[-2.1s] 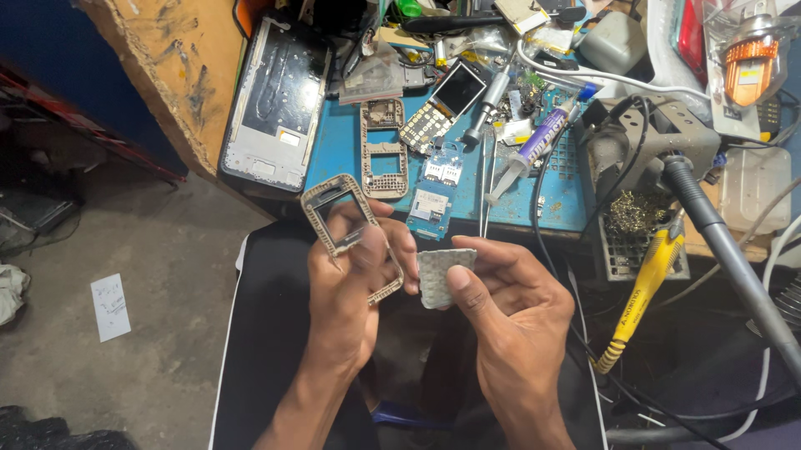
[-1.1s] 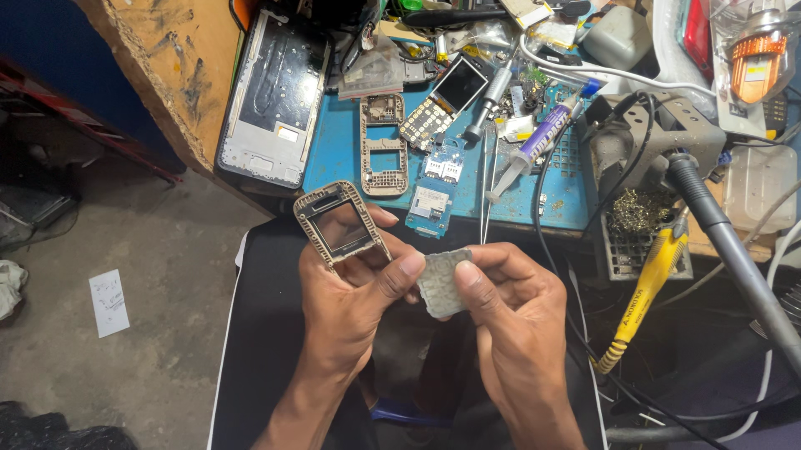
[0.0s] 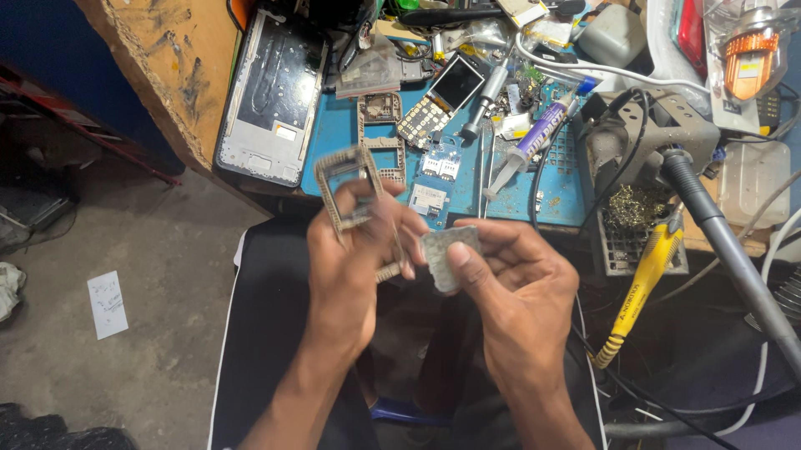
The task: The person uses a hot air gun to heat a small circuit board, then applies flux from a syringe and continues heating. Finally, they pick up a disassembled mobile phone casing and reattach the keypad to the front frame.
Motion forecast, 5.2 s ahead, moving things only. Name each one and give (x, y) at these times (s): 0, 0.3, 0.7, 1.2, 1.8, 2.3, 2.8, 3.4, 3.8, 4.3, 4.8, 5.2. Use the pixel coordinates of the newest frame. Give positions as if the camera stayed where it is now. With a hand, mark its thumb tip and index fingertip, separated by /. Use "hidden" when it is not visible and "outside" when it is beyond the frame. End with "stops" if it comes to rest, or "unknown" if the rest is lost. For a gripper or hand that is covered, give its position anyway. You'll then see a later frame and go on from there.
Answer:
beige phone front frame: (362, 215) (380, 136) (370, 142) (358, 150) (365, 152) (362, 153) (382, 161) (380, 140) (389, 149) (401, 157) (436, 146) (404, 147)
rubber phone keypad: (451, 257) (479, 198) (461, 120) (433, 160) (441, 179) (428, 174) (436, 173) (464, 183) (440, 182) (427, 196) (447, 183) (432, 185)
left hand: (378, 202)/(399, 190) (327, 101)/(418, 101) (345, 103)/(403, 93) (422, 157)/(391, 110) (412, 161)/(394, 113) (408, 148)/(385, 112) (324, 137)/(391, 112) (335, 139)/(391, 98) (360, 161)/(393, 104) (407, 146)/(379, 130) (418, 150)/(390, 106) (392, 157)/(371, 70)
right hand: (457, 250)/(464, 226) (484, 189)/(490, 166) (470, 111)/(479, 78) (451, 156)/(455, 132) (459, 171)/(455, 150) (413, 190)/(442, 148) (409, 196)/(437, 140) (457, 214)/(471, 170) (444, 213)/(457, 179) (427, 214)/(426, 187) (460, 199)/(462, 177) (427, 214)/(438, 181)

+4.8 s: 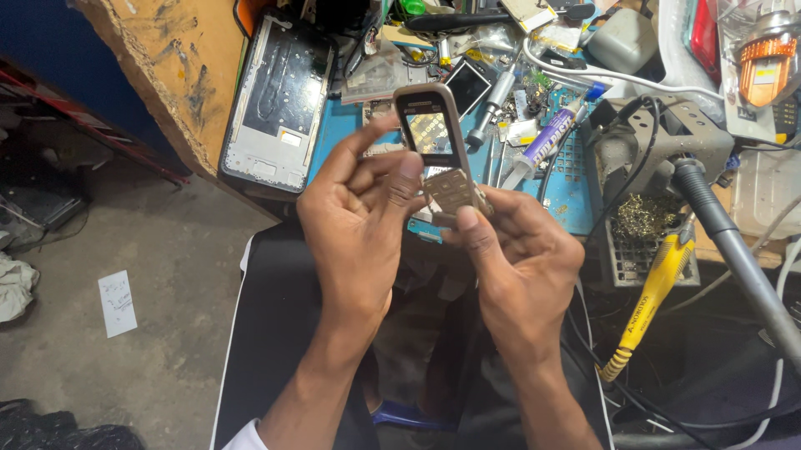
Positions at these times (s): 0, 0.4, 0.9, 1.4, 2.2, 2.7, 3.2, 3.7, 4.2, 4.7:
beige phone front frame: (439, 156) (407, 159) (401, 156) (416, 164) (417, 165) (431, 169) (418, 178) (423, 186) (439, 173) (466, 159)
rubber phone keypad: (451, 194) (435, 197) (447, 195) (443, 196) (440, 195) (452, 202) (444, 214) (449, 223) (461, 206) (480, 196)
left hand: (421, 162)/(393, 116) (394, 171)/(373, 80) (404, 178)/(373, 84) (396, 188)/(397, 87) (391, 187)/(397, 86) (404, 182)/(427, 98) (451, 186)/(429, 141) (457, 192)/(435, 145) (440, 179)/(429, 133) (472, 210)/(456, 149)
right hand: (464, 210)/(467, 187) (430, 226)/(441, 193) (437, 228)/(457, 193) (427, 235)/(446, 199) (450, 218)/(456, 198) (478, 209)/(477, 191) (467, 215)/(472, 198) (473, 211)/(473, 208) (490, 205)/(488, 192) (508, 199)/(509, 187)

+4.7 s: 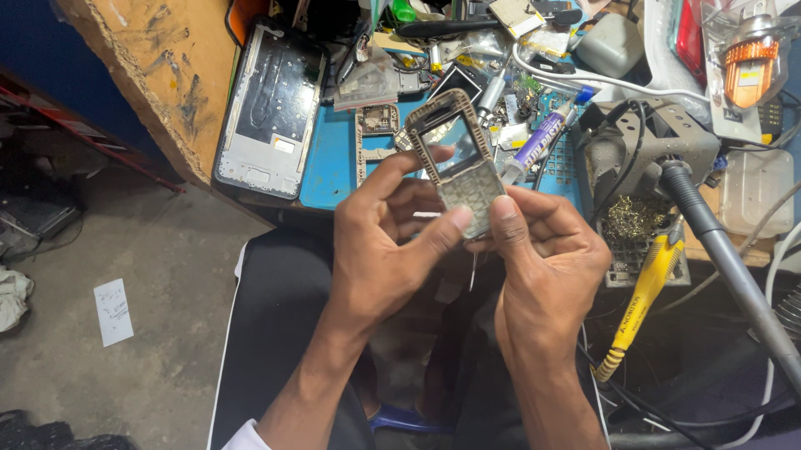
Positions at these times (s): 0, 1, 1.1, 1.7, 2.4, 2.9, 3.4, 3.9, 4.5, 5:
beige phone front frame: (458, 164) (448, 152) (446, 154) (421, 175) (436, 171) (447, 182) (453, 193) (448, 189) (437, 173) (451, 161)
rubber phone keypad: (473, 200) (463, 187) (462, 192) (436, 209) (443, 209) (451, 221) (451, 231) (444, 227) (437, 212) (447, 202)
left hand: (464, 214)/(448, 153) (462, 217)/(442, 135) (461, 218)/(441, 136) (430, 203)/(420, 131) (414, 182)/(401, 144) (422, 187)/(412, 149) (430, 190)/(418, 150) (419, 190)/(425, 203) (408, 187)/(414, 196) (424, 199)/(432, 190)
right hand: (500, 203)/(502, 191) (481, 215)/(491, 183) (488, 212)/(490, 184) (459, 222)/(455, 200) (465, 215)/(446, 213) (472, 213)/(461, 205) (478, 211)/(461, 208) (472, 216)/(459, 204) (467, 221)/(460, 206) (474, 217)/(473, 205)

